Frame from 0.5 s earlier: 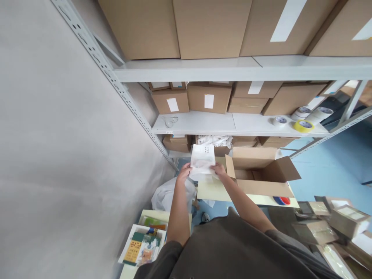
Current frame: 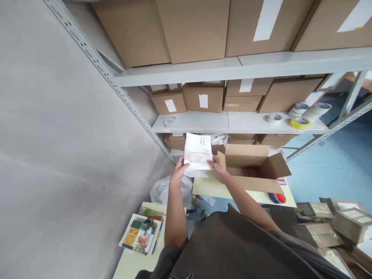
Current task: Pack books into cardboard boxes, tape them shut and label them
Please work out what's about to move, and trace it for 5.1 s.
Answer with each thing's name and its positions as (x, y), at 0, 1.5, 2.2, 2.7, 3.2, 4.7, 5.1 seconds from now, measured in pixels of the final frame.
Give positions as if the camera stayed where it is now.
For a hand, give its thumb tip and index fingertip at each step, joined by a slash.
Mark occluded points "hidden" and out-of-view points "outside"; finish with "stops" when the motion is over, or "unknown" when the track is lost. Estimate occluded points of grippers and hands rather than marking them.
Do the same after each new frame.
white book in thin wrapping: (198, 152) (253, 151) (262, 153) (264, 150) (248, 165) hidden hidden
brown cardboard box: (251, 167) (251, 167) (251, 167) (246, 171) (247, 170) (239, 166) (238, 168)
left hand: (190, 164)/(187, 157) (246, 163)/(237, 154) (251, 165)/(243, 155) (232, 162)/(232, 154) (223, 171)/(222, 160) (220, 166)/(214, 154) (223, 151)/(222, 148)
right hand: (207, 160)/(209, 157) (264, 156)/(266, 148) (272, 159)/(271, 156) (274, 156)/(272, 153) (259, 160)/(257, 151) (258, 171)/(267, 164) (257, 172)/(270, 166)

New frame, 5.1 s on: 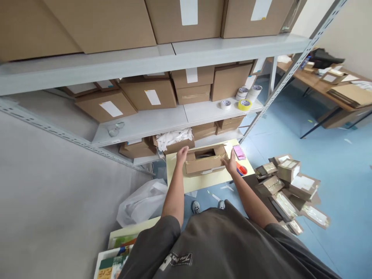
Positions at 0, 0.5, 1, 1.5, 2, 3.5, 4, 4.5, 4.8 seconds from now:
orange and blue tape dispenser: (241, 170) (241, 170) (241, 170) (241, 170) (238, 165) (212, 154) (214, 155) (212, 153) (221, 151)
left hand: (188, 148)/(186, 144) (188, 155)/(183, 153) (186, 156)/(181, 153) (186, 157)/(182, 154) (190, 156)/(183, 155) (192, 155)/(182, 153) (205, 152)/(205, 153) (200, 151)/(201, 154) (184, 154)/(187, 157)
right hand: (221, 158)/(231, 149) (218, 159)/(221, 152) (218, 158)/(219, 150) (245, 161)/(245, 154) (235, 171)/(236, 169) (213, 157)/(215, 156) (215, 158)/(216, 157) (213, 156)/(217, 154) (220, 154)/(226, 151)

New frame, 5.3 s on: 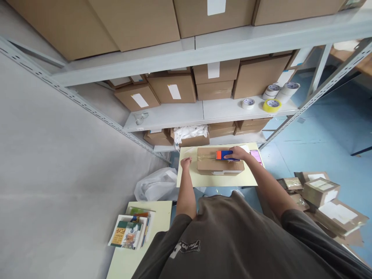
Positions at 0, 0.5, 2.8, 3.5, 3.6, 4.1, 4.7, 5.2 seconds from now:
brown cardboard box: (219, 161) (220, 161) (229, 158) (229, 155) (223, 153) (204, 156) (228, 160) (228, 158)
orange and blue tape dispenser: (226, 155) (226, 154) (226, 150) (264, 159) (254, 157) (203, 149) (222, 155) (264, 158)
right hand: (223, 158)/(231, 157) (221, 156)/(229, 155) (220, 151)/(230, 148) (258, 156)/(269, 162) (249, 154)/(259, 159) (201, 148)/(210, 150) (219, 155)/(227, 153) (260, 157)/(269, 160)

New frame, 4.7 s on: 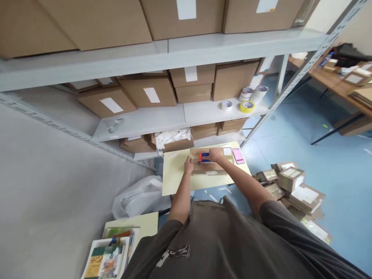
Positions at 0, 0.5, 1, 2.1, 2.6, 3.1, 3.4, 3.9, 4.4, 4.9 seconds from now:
brown cardboard box: (212, 161) (212, 160) (212, 160) (217, 162) (214, 161) (213, 159) (215, 162) (203, 160) (196, 160) (197, 160)
orange and blue tape dispenser: (205, 157) (244, 156) (243, 157) (236, 157) (241, 157) (277, 171) (258, 166) (235, 160) (232, 166) (235, 168)
left hand: (191, 157)/(192, 156) (192, 156)/(193, 156) (192, 155)/(193, 156) (198, 157)/(198, 155) (198, 156)/(198, 155) (194, 156)/(193, 155) (198, 156)/(196, 154) (184, 157)/(183, 157) (178, 158)/(177, 157) (180, 157)/(175, 156)
right hand: (203, 158)/(211, 155) (240, 156)/(249, 157) (240, 158)/(247, 160) (232, 160)/(236, 156) (232, 167)/(234, 163) (273, 173)/(281, 177) (257, 168)/(263, 172) (235, 164)/(237, 166) (230, 170)/(232, 170) (226, 160)/(228, 160)

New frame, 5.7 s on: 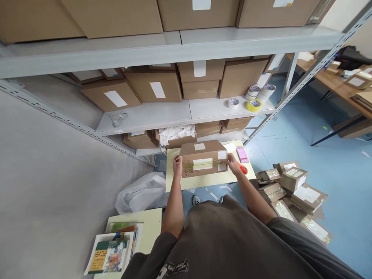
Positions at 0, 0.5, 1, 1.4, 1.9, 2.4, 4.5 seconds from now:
stack of white labels: (230, 147) (230, 147) (230, 147) (230, 147) (225, 145) (227, 144) (242, 142)
left hand: (180, 157)/(179, 155) (189, 172)/(182, 164) (210, 147)/(208, 141) (227, 144)/(224, 139) (225, 148)/(219, 144) (222, 146)/(222, 143) (236, 141)/(234, 140)
right hand: (223, 157)/(222, 153) (219, 166)/(221, 163) (230, 152)/(232, 146) (231, 150)/(232, 145) (229, 155)/(227, 150) (230, 153)/(228, 147) (251, 141)/(251, 145)

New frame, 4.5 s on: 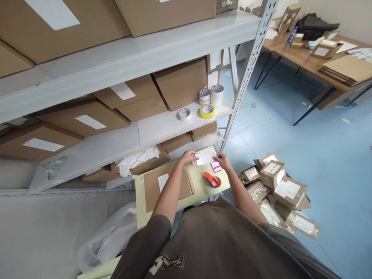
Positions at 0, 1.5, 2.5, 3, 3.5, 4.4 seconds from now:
stack of white labels: (205, 158) (210, 153) (207, 164) (215, 160) (206, 163) (193, 166)
single white label: hidden hidden (192, 164) (196, 161) (196, 163) (171, 167)
left hand: (199, 159)/(198, 156) (203, 162)/(201, 160) (199, 164)/(201, 157) (198, 163)/(198, 159) (199, 160)/(199, 161) (173, 177)/(175, 174)
right hand: (212, 156)/(216, 159) (212, 151)/(217, 152) (202, 160)/(204, 159) (219, 161)/(217, 156) (209, 163)/(205, 158) (181, 179)/(182, 178)

